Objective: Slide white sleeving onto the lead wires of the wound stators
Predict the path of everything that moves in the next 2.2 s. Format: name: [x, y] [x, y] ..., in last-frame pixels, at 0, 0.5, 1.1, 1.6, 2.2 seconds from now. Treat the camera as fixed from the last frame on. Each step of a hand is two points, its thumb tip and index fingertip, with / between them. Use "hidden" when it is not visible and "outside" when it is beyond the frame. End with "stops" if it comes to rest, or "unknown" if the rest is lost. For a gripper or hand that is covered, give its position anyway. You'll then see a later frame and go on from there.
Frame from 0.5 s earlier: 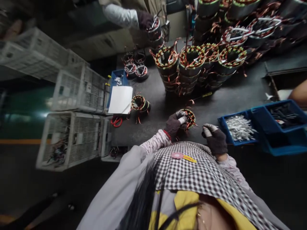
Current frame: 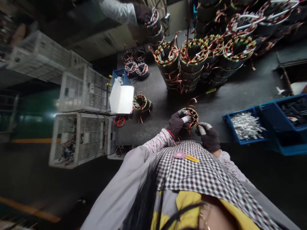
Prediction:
left hand: [194, 117]/[188, 115] [205, 121]/[197, 119] [200, 113]/[192, 112] [197, 115]/[191, 114] [198, 117]/[191, 115]
right hand: [197, 123]/[195, 125] [205, 120]/[204, 120] [207, 122]/[206, 122] [200, 122]/[199, 122] [209, 141]/[205, 140]

